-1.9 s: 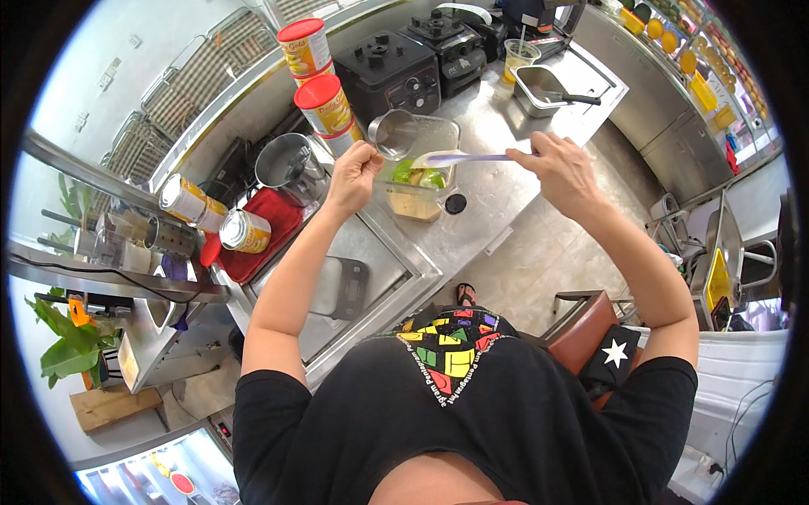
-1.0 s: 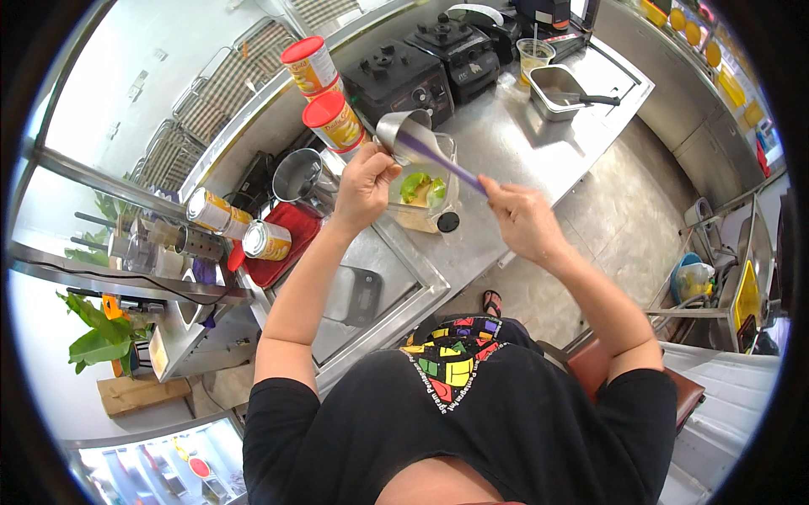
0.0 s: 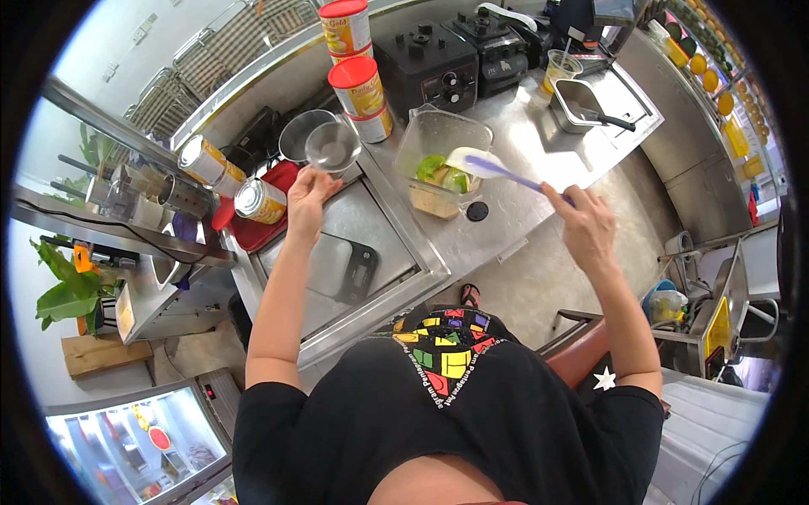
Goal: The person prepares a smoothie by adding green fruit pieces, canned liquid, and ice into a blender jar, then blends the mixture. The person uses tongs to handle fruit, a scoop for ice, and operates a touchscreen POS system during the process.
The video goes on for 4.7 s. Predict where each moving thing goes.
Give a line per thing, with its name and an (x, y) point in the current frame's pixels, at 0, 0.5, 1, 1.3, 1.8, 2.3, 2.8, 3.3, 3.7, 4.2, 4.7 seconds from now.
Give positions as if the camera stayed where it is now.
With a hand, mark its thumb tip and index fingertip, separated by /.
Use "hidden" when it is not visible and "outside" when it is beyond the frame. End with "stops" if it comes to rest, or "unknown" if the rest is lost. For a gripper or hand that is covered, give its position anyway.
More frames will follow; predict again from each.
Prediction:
small steel measuring cup: (332, 146) (286, 233) (250, 225) (250, 215) hidden hidden hidden hidden hidden hidden hidden
purple-handled spatula: (499, 170) (514, 168) (316, 120) hidden hidden hidden hidden hidden hidden hidden hidden
clear blender jar: (442, 164) (442, 164) (442, 164) (442, 164) (442, 164) (521, 213) (567, 452) outside outside outside outside
left hand: (323, 174)/(328, 182) (286, 252)/(291, 252) (254, 236)/(258, 240) (257, 232)/(249, 237) (469, 231)/(463, 201) (519, 195)/(511, 206) (552, 427)/(536, 419) outside outside outside/(535, 504) outside
right hand: (568, 208)/(546, 188) (564, 193)/(559, 192) (360, 105)/(354, 103) (300, 127)/(300, 125) (578, 333)/(587, 325) outside outside outside outside outside outside

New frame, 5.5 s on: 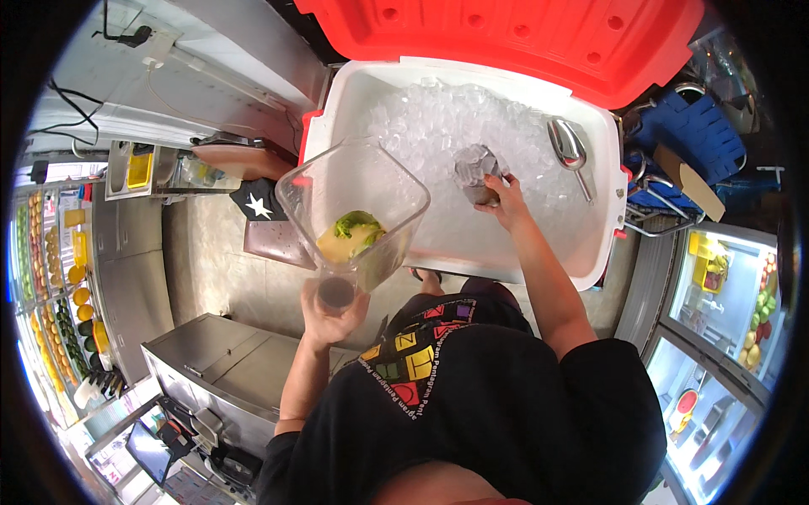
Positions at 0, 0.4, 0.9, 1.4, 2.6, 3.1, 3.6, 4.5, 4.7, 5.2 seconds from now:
clear blender jar: (354, 215) (423, 176) (437, 162) (338, 201) (342, 215) (357, 208) (457, 167) (310, 271) (287, 345) (259, 500)
stainless steel tumbler: (479, 174) (530, 104) (585, 87) (506, 207) (533, 221) (471, 196) (546, 85) (507, 241) (507, 241) hidden
red cooler lid: (499, 40) (499, 40) (499, 40) (499, 40) (499, 40) (499, 40) (499, 40) outside outside (370, 84)
left hand: (362, 294)/(350, 302) (427, 261)/(410, 258) (439, 259)/(424, 254) (349, 294)/(331, 274) (351, 302)/(327, 267) (368, 284)/(359, 289) (455, 253)/(440, 255) (369, 341)/(359, 334) (336, 379)/(337, 376) (262, 498)/(269, 493)
right hand: (483, 177)/(501, 173) (521, 136)/(563, 79) (539, 145)/(617, 82) (490, 214)/(530, 203) (511, 228)/(543, 203) (482, 201)/(488, 182) (546, 148)/(574, 82) unknown

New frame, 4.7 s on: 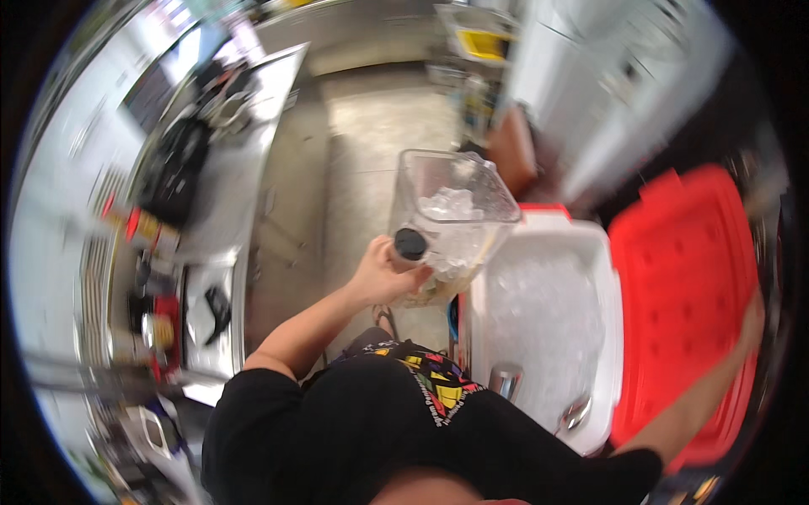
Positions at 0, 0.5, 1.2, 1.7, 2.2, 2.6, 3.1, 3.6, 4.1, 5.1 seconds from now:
clear blender jar: (449, 221) (151, 180) (109, 152) (114, 156) (116, 165) (124, 178) hidden hidden hidden (124, 174)
red cooler lid: (683, 309) (603, 250) hidden hidden (552, 426) stops
black and red blender lid: hidden hidden hidden hidden hidden hidden (497, 33) (506, 30) (504, 14) hidden
black blender tamper: hidden hidden hidden hidden hidden hidden hidden (522, 52) (516, 44) (108, 130)
left hand: (428, 269)/(422, 268) (194, 180)/(201, 189) (120, 146)/(124, 153) (124, 146)/(128, 154) (136, 141)/(136, 149) (136, 169)/(134, 173) (200, 66)/(191, 72) (419, 32)/(424, 29) (472, 36)/(481, 36) (225, 163)/(213, 173)
right hand: (759, 295)/(766, 287) (619, 162)/(636, 185) (274, 123)/(273, 121) (217, 135)/(216, 138) (134, 138)/(131, 135) (277, 128)/(276, 130) (400, 88)/(403, 88) (495, 61)/(518, 50) (497, 41)/(516, 41) (105, 111)/(96, 107)

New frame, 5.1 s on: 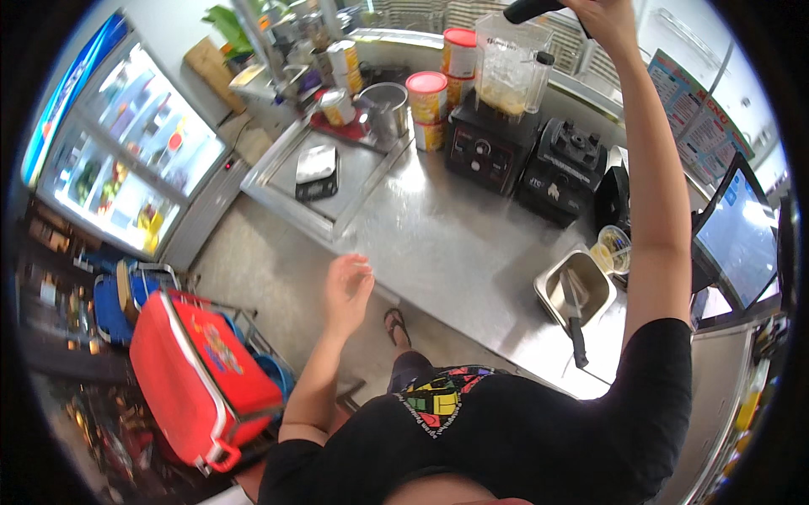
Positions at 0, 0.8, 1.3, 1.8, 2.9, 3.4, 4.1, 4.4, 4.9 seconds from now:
black and red blender lid: hidden (535, 33) (527, 42) (538, 40) (518, 37) (524, 38) (523, 37) (527, 33) (537, 41)
black blender tamper: (531, 9) outside (532, 25) hidden hidden (533, 16) (524, 8) (524, 9) (533, 6)
left hand: (374, 273)/(360, 250) (516, 1)/(514, 5) (518, 10)/(516, 11) (534, 20)/(523, 13) (538, 27)/(527, 24) (540, 28)/(537, 23) (539, 27)/(537, 18) (538, 26)/(531, 23) (542, 35)/(523, 14)
right hand: outside (536, 7)/outside (525, 17)/(543, 25) (482, 131)/(487, 115) (504, 7)/(520, 15) outside outside outside outside

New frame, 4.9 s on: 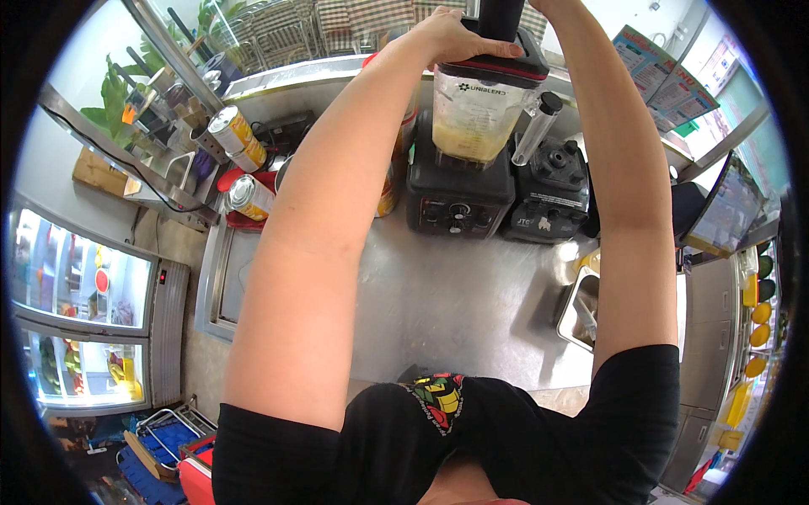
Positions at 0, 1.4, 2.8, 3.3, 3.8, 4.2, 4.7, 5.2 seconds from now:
black and red blender lid: (493, 61) (493, 59) (486, 67) stops
black blender tamper: (499, 19) (498, 12) (487, 25) (485, 32) (494, 31) (476, 29) (491, 30) (486, 26)
left hand: (512, 59)/(454, 18) (513, 62)/(460, 16) (510, 67)/(464, 32) (510, 68)/(469, 34) (507, 70)/(460, 24) stops

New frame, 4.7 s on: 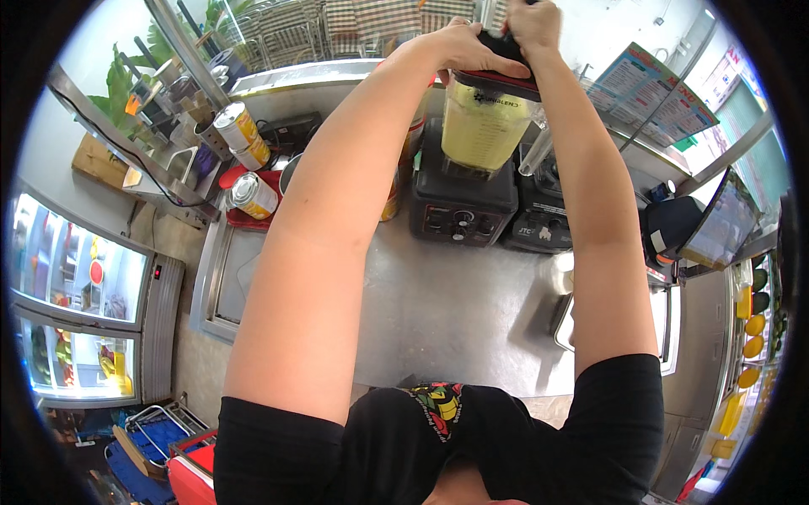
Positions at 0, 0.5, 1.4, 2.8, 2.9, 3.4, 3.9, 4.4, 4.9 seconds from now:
black and red blender lid: (496, 78) (497, 81) (508, 77) (503, 76) (487, 75) (477, 74) (479, 75) (500, 79) (505, 79)
black blender tamper: (507, 43) (503, 39) (520, 41) (516, 46) (499, 39) (480, 45) (484, 41) (518, 44) (515, 37)
left hand: (525, 83)/(475, 33) (525, 88)/(476, 33) (530, 84)/(474, 29) (522, 79)/(485, 51) (522, 83)/(486, 53) (501, 70)/(483, 48) (505, 69)/(482, 40) (533, 84)/(510, 56) (531, 92)/(483, 50)
right hand: outside outside outside outside/(496, 5) outside outside outside outside outside

